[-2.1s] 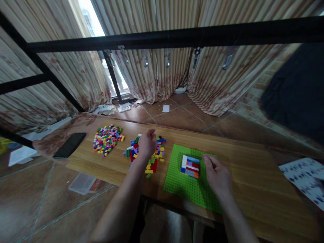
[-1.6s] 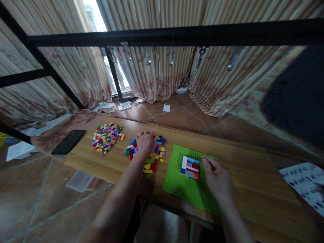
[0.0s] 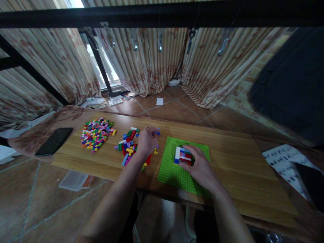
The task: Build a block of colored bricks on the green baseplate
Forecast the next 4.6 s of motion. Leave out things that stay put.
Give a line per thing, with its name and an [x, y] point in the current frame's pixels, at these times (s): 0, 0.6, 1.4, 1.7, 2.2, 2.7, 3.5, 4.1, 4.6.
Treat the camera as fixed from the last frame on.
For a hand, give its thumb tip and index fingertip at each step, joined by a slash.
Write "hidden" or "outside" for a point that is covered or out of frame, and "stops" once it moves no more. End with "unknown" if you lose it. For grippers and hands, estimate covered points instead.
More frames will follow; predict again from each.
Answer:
left hand: [154, 134]/[159, 131] [158, 135]/[163, 133] [187, 153]/[187, 149] [184, 150]/[185, 146] [184, 149]/[185, 149] [178, 144]/[179, 145] [176, 147]/[179, 145] [178, 147]/[181, 146] [179, 146]/[181, 147]
right hand: [181, 162]/[182, 147] [183, 164]/[183, 143] [190, 152]/[186, 146] [189, 152]/[187, 146] [191, 151]/[189, 147] [194, 151]/[190, 149] [191, 151]/[187, 149] stops

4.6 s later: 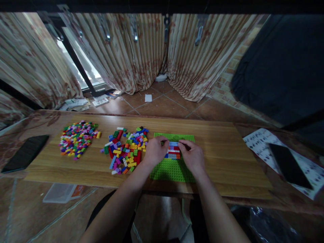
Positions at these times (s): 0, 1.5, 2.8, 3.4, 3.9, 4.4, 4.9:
narrow yellow brick: hidden hidden hidden hidden [122, 146] [162, 142] [165, 148]
left hand: [167, 141]/[170, 142] [160, 134]/[163, 140] [100, 148]/[104, 147] [114, 158]/[120, 153] [120, 150]/[121, 149] [164, 148]/[163, 148] [167, 154]/[166, 154]
right hand: [180, 143]/[178, 142] [189, 137]/[185, 139] [177, 147]/[175, 145] [175, 148]/[173, 146] [175, 147]/[174, 146] [165, 153]/[169, 140] [165, 154]/[164, 146]

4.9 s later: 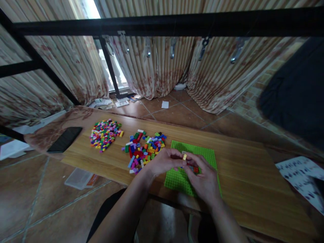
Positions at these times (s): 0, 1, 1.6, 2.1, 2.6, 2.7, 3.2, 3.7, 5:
narrow yellow brick: [185, 157] [158, 169] hidden hidden [160, 166] stops
wide yellow brick: hidden hidden hidden hidden hidden hidden [174, 158] [195, 159] [188, 158]
left hand: [187, 163]/[185, 163] [142, 155]/[149, 152] [143, 160]/[147, 155] [146, 153]/[149, 153] [148, 152]/[151, 151] [148, 151]/[151, 151] [175, 161]/[175, 163] [183, 157]/[185, 157] [186, 153]/[184, 151]
right hand: [184, 164]/[184, 155] [157, 172]/[155, 165] [155, 165]/[153, 164] [159, 161]/[156, 158] [163, 162]/[158, 159] [163, 162]/[159, 159] [170, 163]/[173, 152] [192, 161]/[194, 153] [194, 156]/[196, 150]

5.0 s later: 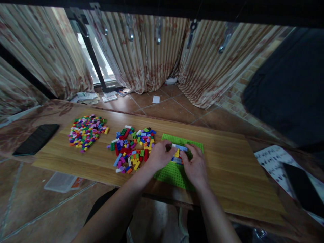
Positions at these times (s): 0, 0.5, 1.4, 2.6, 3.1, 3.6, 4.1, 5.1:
left hand: [175, 148]/[174, 147] [174, 149]/[174, 150] [175, 149]/[174, 151] [178, 155]/[174, 153] [175, 149]/[172, 150] [170, 145]/[171, 151] [136, 126]/[139, 126] [123, 136]/[127, 134]
right hand: [183, 151]/[185, 145] [182, 151]/[184, 145] [182, 152]/[187, 144] [181, 163]/[184, 147] [181, 163]/[183, 147] [181, 162]/[186, 145] [182, 156]/[186, 144] [180, 163]/[179, 147]

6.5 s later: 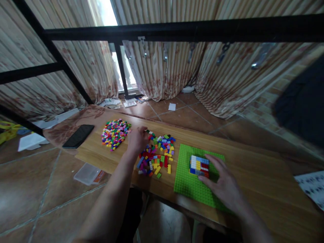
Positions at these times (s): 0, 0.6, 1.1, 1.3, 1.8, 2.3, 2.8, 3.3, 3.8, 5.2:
left hand: [147, 134]/[149, 130] [206, 162]/[207, 165] [198, 155]/[200, 159] [191, 153]/[192, 150] [197, 157]/[199, 155] [202, 159]/[201, 157] [202, 160]/[202, 158] [202, 160]/[203, 159] [199, 155]/[203, 158] [198, 155]/[202, 157]
right hand: [202, 173]/[205, 156] [207, 172]/[205, 161] [213, 169]/[210, 164] [213, 167]/[210, 163] [209, 167]/[206, 162] [213, 162]/[210, 160] [211, 162]/[208, 161] [211, 162]/[206, 161] [213, 162]/[206, 162] [214, 160]/[207, 163]

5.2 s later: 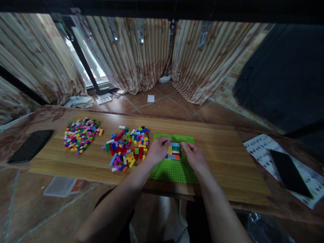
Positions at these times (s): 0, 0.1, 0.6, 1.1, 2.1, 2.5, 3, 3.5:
left hand: [169, 142]/[173, 142] [169, 141]/[173, 143] [162, 135]/[166, 138] [161, 136]/[165, 138] [106, 144]/[103, 150] [110, 144]/[108, 147] [111, 144]/[115, 146] [120, 150]/[121, 145]
right hand: [182, 143]/[178, 147] [179, 145]/[177, 146] [185, 144]/[183, 142] [176, 151]/[172, 142] [184, 146]/[182, 139] [187, 145]/[186, 140] [185, 146]/[185, 142] [184, 146]/[184, 142]

